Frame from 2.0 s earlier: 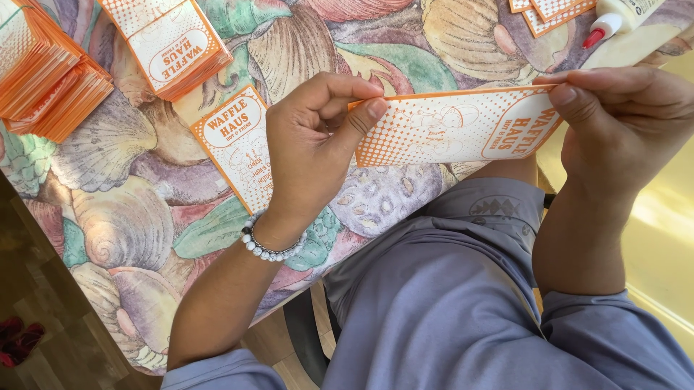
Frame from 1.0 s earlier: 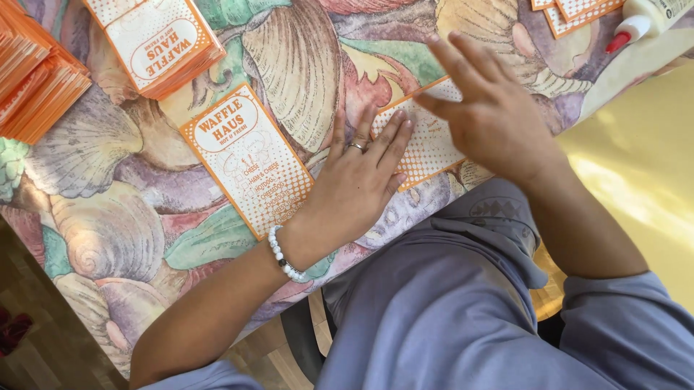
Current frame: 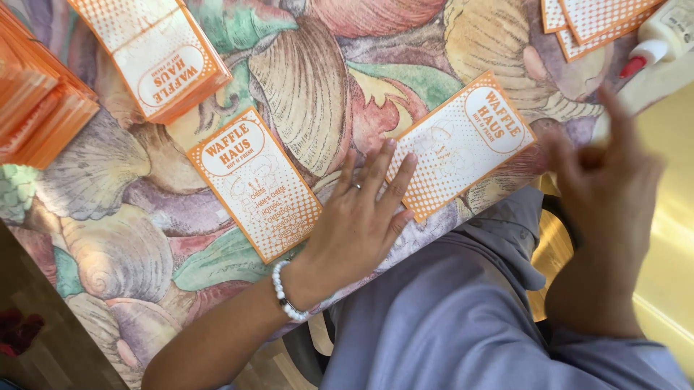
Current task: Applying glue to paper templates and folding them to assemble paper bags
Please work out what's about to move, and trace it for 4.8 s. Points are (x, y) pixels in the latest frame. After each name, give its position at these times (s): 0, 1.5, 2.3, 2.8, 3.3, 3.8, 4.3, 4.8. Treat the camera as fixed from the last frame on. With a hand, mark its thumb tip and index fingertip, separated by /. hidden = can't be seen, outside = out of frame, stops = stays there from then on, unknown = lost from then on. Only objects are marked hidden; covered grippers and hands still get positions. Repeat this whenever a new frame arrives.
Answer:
orange and white Waffle Haus paper bag: (458, 146) (638, 17) hidden hidden hidden hidden hidden hidden
orange and white Waffle Haus bag template: (256, 184) (259, 188) (383, 145) (438, 126) (454, 173) (456, 128) (449, 137) (445, 131)
white glue bottle with red tip: (669, 30) (669, 30) (669, 30) (669, 30) (669, 30) (669, 30) (676, 13) (665, 126)
left hand: (416, 215)/(415, 158) (303, 241)/(300, 209) (344, 280)/(241, 336) (352, 258)/(301, 216) (420, 151)/(447, 121) (369, 156)/(356, 169) (422, 173)/(440, 138) (422, 188)/(460, 166)
right hand: (550, 140)/(590, 97) (552, 106)/(586, 62) (402, 182)/(424, 91) (478, 137)/(471, 75) (450, 148)/(460, 136) (539, 91)/(574, 56) (666, 5)/outside (670, 120)/(659, 126)

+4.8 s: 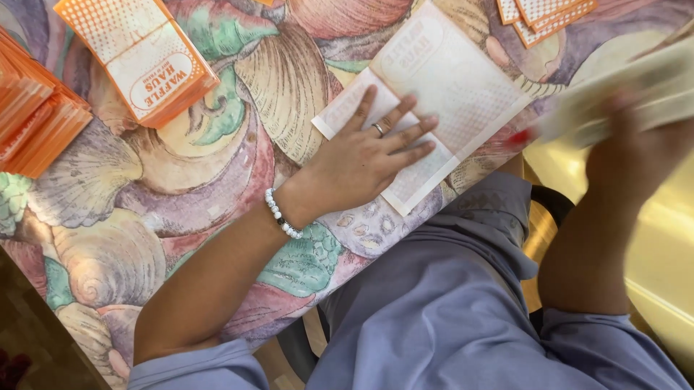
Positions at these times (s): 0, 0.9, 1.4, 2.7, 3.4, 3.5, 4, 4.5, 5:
orange and white Waffle Haus bag template: (421, 108) (425, 111) (422, 114) (424, 114) (421, 112) (420, 113) (421, 111) (381, 69) (374, 92)
white glue bottle with red tip: (623, 95) (481, 184) (503, 169) (516, 167) (524, 162) (531, 157) (516, 170) (607, 133) (571, 127)
left hand: (406, 167)/(439, 144) (397, 204)/(435, 166) (392, 203)/(436, 167) (396, 201)/(437, 164) (396, 202)/(437, 164) (396, 201)/(437, 163) (400, 199)/(439, 161) (423, 126)/(421, 76) (405, 165)/(402, 123)
right hand: (625, 86)/(618, 95) (448, 180)/(485, 175) (480, 169)/(539, 163) (498, 166)/(568, 167) (514, 154)/(572, 156) (517, 152)/(572, 156) (508, 166)/(567, 171) (626, 121)/(613, 128) (557, 124)/(602, 127)

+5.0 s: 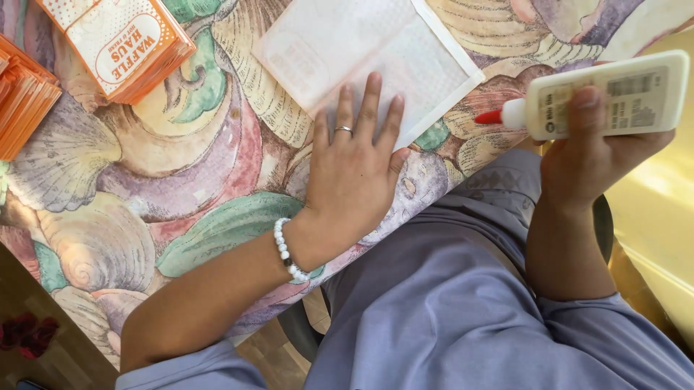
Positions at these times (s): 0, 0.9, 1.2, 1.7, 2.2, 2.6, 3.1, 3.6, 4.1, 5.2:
orange and white Waffle Haus bag template: (369, 60) (360, 70) (358, 72) (359, 72) (358, 73) (359, 71) (358, 72) (357, 73) (357, 72) (376, 90)
white glue bottle with red tip: (602, 100) (435, 167) (483, 133) (507, 114) (524, 109) (549, 91) (557, 81) (555, 85) (573, 73) outside
left hand: (404, 146)/(401, 96) (370, 164)/(389, 115) (370, 163)/(391, 115) (371, 162)/(391, 116) (370, 162)/(390, 117) (370, 161)/(390, 115) (368, 162)/(390, 116) (369, 162)/(390, 116) (368, 163)/(390, 115) (361, 172)/(371, 160)
right hand: (586, 96)/(640, 100) (419, 160)/(444, 142) (465, 128)/(514, 122) (496, 108)/(541, 110) (513, 106)/(577, 107) (535, 78)/(571, 83) (552, 67)/(580, 64) (551, 73)/(605, 64) (584, 54)/(612, 46) outside

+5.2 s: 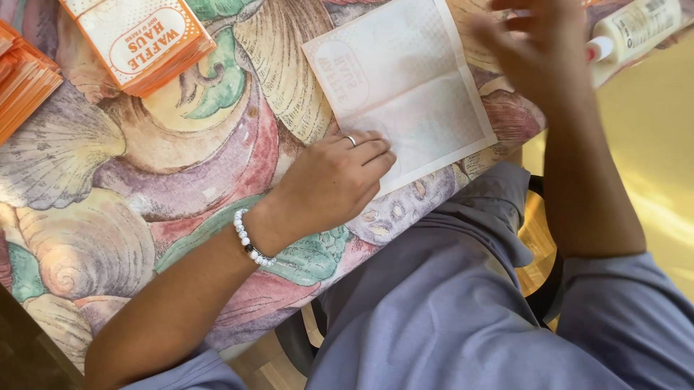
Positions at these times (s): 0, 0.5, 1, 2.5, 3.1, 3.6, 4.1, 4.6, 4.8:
orange and white Waffle Haus bag template: (399, 95) (416, 92) (428, 131) (501, 120) (502, 135) (475, 103) (494, 150) (514, 122) (513, 122)
left hand: (381, 173)/(390, 161) (376, 176)/(377, 173) (386, 151)/(405, 107) (491, 91)/(486, 74) (483, 93)/(469, 96) (460, 70)/(454, 69) (485, 132)/(486, 85) (456, 75)/(447, 69) (450, 69)/(445, 68)
right hand: (473, 20)/outside (474, 50)/(529, 33) (496, 109)/(476, 114) (522, 99)/outside (554, 57)/outside (507, 71)/(524, 58) (518, 153)/(571, 34) (618, 100)/outside (623, 99)/outside

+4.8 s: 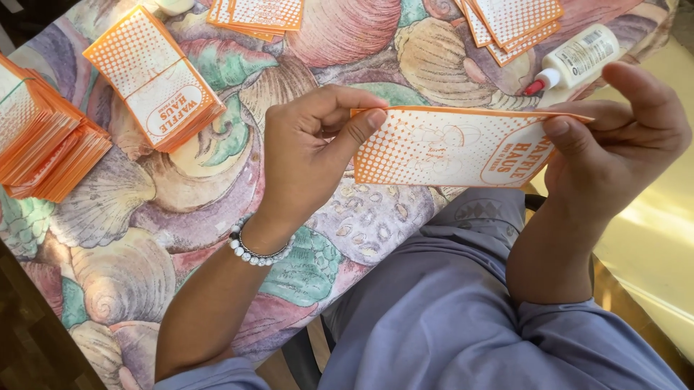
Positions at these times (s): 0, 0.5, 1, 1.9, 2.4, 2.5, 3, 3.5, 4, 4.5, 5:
orange and white Waffle Haus bag template: (455, 146) (455, 149) (415, 155) (437, 155) (499, 4) (491, 1) outside (492, 1) hidden hidden hidden
stack of glued Waffle Haus paper bags: (512, 22) (512, 22) (512, 22) (512, 22) (496, 15) (495, 4) (497, 4) (492, 3) (485, 1) outside outside
left hand: (385, 111)/(384, 110) (388, 116)/(387, 113) (387, 192)/(388, 154) (414, 241)/(416, 192) (465, 41)/(442, 26) (478, 12)/(464, 7) (479, 16)/outside (476, 27)/(456, 5) outside outside outside
right hand: (553, 119)/(617, 68) (560, 110)/(579, 98) (420, 115)/(413, 108) (466, 184)/(504, 119) outside outside (493, 5)/outside (499, 7)/outside outside (490, 14)/outside outside

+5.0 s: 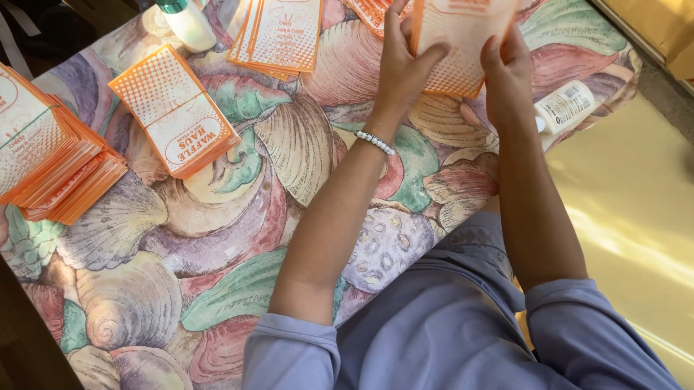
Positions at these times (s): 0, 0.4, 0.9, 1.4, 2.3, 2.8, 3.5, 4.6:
stack of glued Waffle Haus paper bags: (461, 41) (467, 32) (442, 27) (421, 12) (421, 12) (421, 12) (421, 12) hidden
loose stack of Waffle Haus bag templates: (276, 36) (276, 36) (276, 36) (293, 45) (341, 49) (319, 93) (338, 105) (343, 121)
orange and white Waffle Haus bag template: hidden hidden hidden hidden hidden (275, 103) (260, 159) (268, 192)
left hand: (451, 42)/(415, 3) (457, 43)/(450, 26) (423, 18)/(396, 46) (287, 19)/(273, 14) (350, 39)/(317, 18) (308, 98)/(294, 97) (267, 165)/(254, 161) (310, 208)/(279, 168)
right hand: (489, 39)/(477, 25) (467, 86)/(481, 40) (470, 22)/(477, 32) outside (346, 49)/(368, 21) (343, 81)/(336, 67) (348, 94)/(341, 78) (354, 111)/(348, 105)

